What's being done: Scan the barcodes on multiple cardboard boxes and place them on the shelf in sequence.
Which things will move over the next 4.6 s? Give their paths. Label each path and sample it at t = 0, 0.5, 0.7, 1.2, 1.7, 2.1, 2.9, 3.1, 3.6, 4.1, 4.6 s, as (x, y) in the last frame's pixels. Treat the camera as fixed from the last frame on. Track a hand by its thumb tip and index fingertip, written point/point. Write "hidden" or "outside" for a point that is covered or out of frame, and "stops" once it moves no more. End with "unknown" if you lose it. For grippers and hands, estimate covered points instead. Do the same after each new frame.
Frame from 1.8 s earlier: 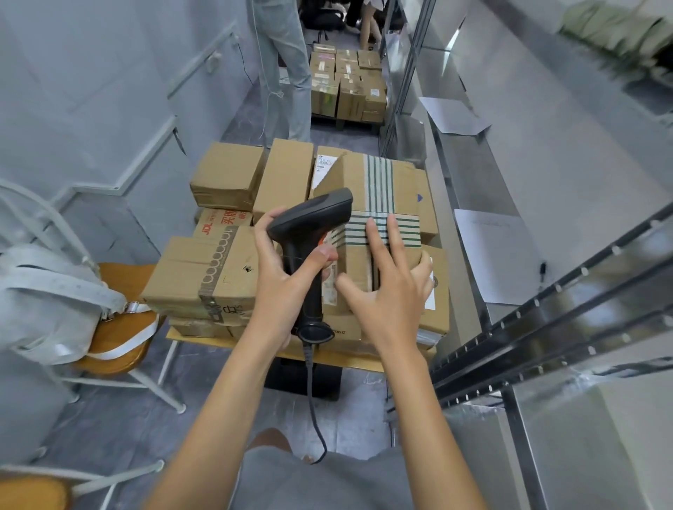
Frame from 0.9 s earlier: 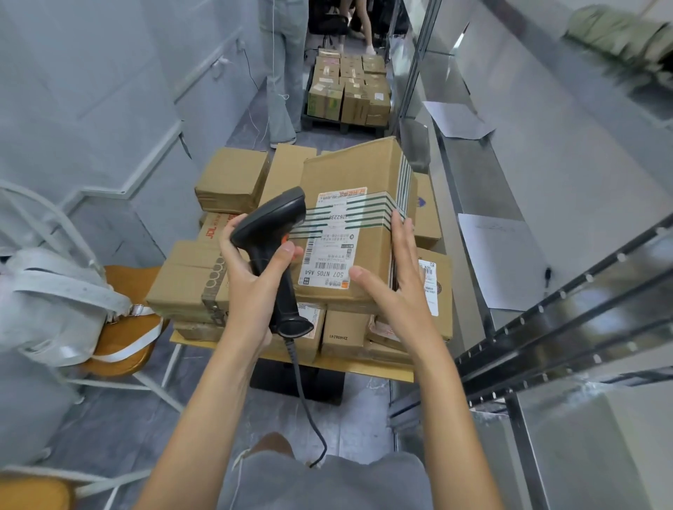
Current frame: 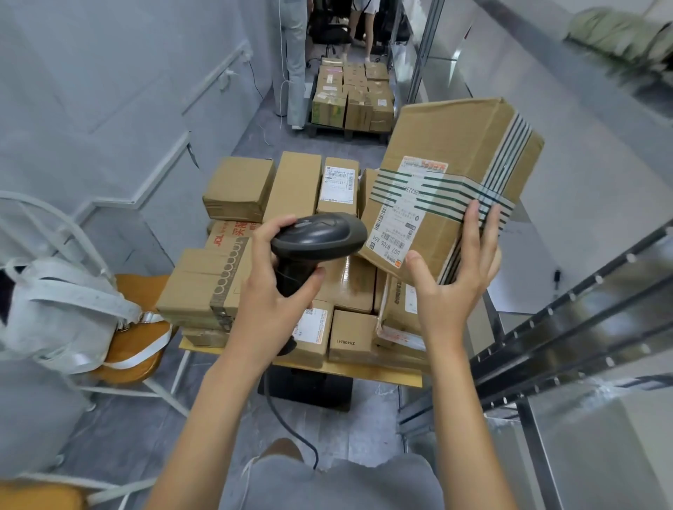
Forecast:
black handheld barcode scanner: (310, 252) (324, 263) (327, 264) (328, 264) (327, 262) (340, 260) (390, 297) (483, 391) hidden hidden hidden
cardboard box with green striped tape: (450, 189) (464, 206) (465, 207) (470, 206) (468, 210) (484, 230) (517, 426) outside hidden hidden hidden
left hand: (325, 272)/(298, 216) (335, 288)/(321, 228) (337, 289)/(324, 229) (339, 288)/(325, 231) (338, 286)/(324, 229) (348, 285)/(337, 229) (398, 335)/(401, 257) (486, 437)/(499, 340) unknown
right hand: (412, 251)/(474, 204) (422, 263)/(489, 221) (423, 263)/(489, 220) (425, 263)/(490, 221) (425, 265)/(492, 224) (439, 284)/(511, 245) (430, 486)/outside outside unknown

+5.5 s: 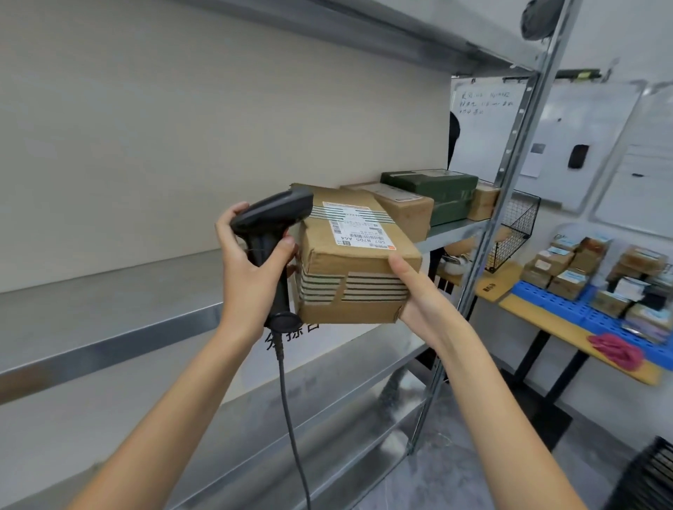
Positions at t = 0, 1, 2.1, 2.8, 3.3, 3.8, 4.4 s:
black handheld barcode scanner: (267, 229) (304, 215) hidden hidden hidden hidden hidden
cardboard box with green striped tape: (352, 252) (371, 216) hidden hidden hidden hidden hidden
left hand: (287, 240)/(252, 207) (323, 219)/(291, 201) unknown
right hand: (383, 255)/(373, 244) (361, 230)/(379, 188) unknown

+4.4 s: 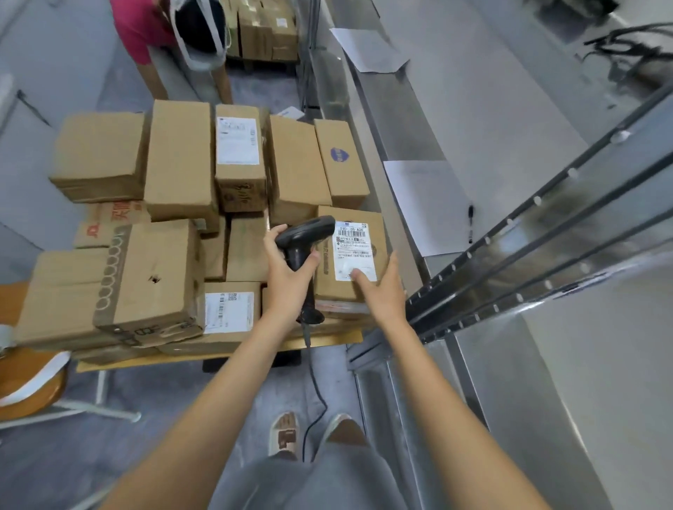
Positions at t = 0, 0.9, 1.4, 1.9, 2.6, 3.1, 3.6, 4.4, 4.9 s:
black handheld barcode scanner: (301, 243) (302, 241) (284, 229) (271, 227) (294, 200) (301, 190) (296, 186) (308, 216) (329, 233)
cardboard box with white and orange tape: (352, 258) (354, 253) (346, 229) (341, 227) (409, 201) (403, 202) (407, 196) (406, 214) (416, 252)
left hand: (314, 256)/(287, 228) (323, 253)/(291, 226) (311, 239)/(275, 213) (297, 240)/(261, 209) (311, 224)/(278, 169) (321, 216)/(287, 157) (316, 209)/(278, 151) (322, 232)/(295, 188) (339, 251)/(318, 204)
right hand: (353, 269)/(393, 250) (363, 273)/(386, 248) (356, 259)/(387, 215) (348, 252)/(387, 207) (378, 250)/(439, 207) (372, 249)/(429, 206) (377, 243)/(435, 201) (395, 254)/(439, 213) (404, 291)/(449, 255)

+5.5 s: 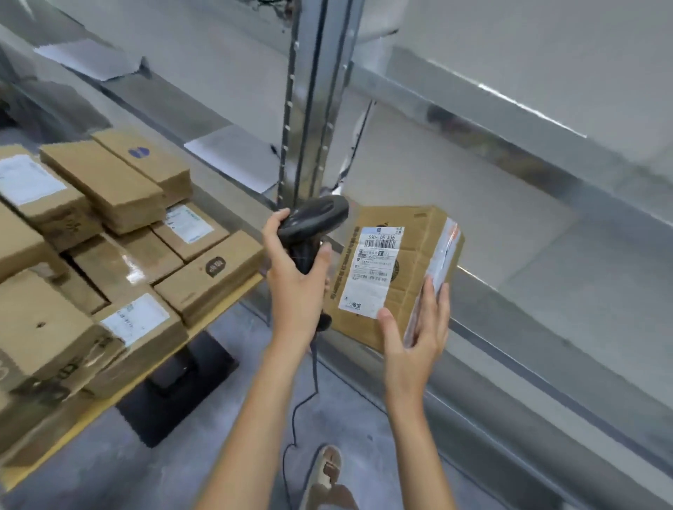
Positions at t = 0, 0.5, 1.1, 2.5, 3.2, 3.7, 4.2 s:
black handheld barcode scanner: (309, 228) outside outside outside outside outside outside
cardboard box with white and orange tape: (391, 273) outside outside outside outside outside outside
left hand: (324, 244)/(290, 210) outside outside outside outside outside outside
right hand: (383, 311)/(429, 275) outside outside outside outside outside outside

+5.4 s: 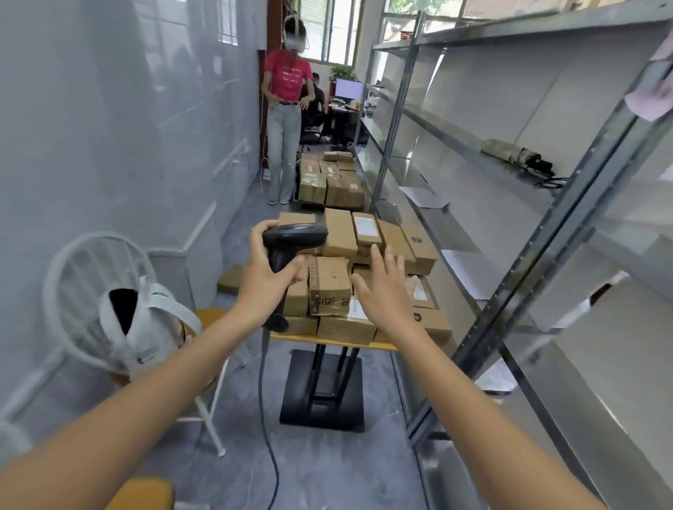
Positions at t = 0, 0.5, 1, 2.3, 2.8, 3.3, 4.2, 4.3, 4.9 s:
black handheld barcode scanner: (288, 244) (301, 237) (293, 250) (311, 244) (317, 231) (308, 214) (309, 207) stops
worn cardboard box with dark patterned tape: (330, 284) (330, 284) (330, 278) (346, 263) (349, 251) (355, 241) (349, 234) stops
left hand: (299, 258)/(281, 224) (309, 244)/(296, 224) (301, 256)/(285, 241) (320, 244)/(307, 241) (326, 236)/(312, 224) (316, 222)/(302, 203) (316, 219)/(305, 192) stops
right hand: (357, 271)/(375, 242) (323, 267)/(338, 248) (309, 275)/(330, 262) (335, 260)/(363, 255) (324, 256)/(357, 237) (349, 244)/(369, 227) (343, 239)/(361, 217) stops

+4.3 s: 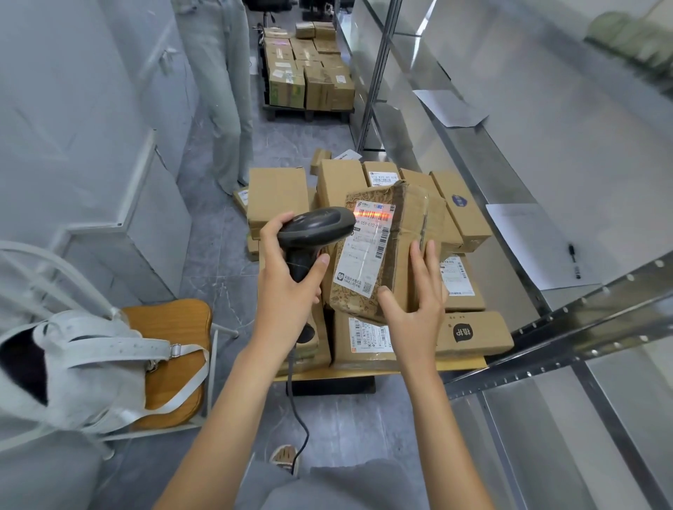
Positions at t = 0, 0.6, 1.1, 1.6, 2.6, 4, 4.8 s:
black handheld barcode scanner: (310, 237) (316, 237) (322, 234) (319, 229) (308, 227) outside hidden
worn cardboard box with dark patterned tape: (383, 250) (387, 249) (395, 246) (397, 238) (395, 241) outside hidden
left hand: (325, 254)/(295, 210) (331, 257)/(305, 207) (337, 255)/(307, 206) (334, 250)/(305, 202) (319, 251)/(297, 196) outside unknown
right hand: (382, 288)/(415, 239) (387, 286)/(421, 237) (392, 283)/(425, 236) (396, 276)/(428, 230) (424, 242)/(413, 203) unknown

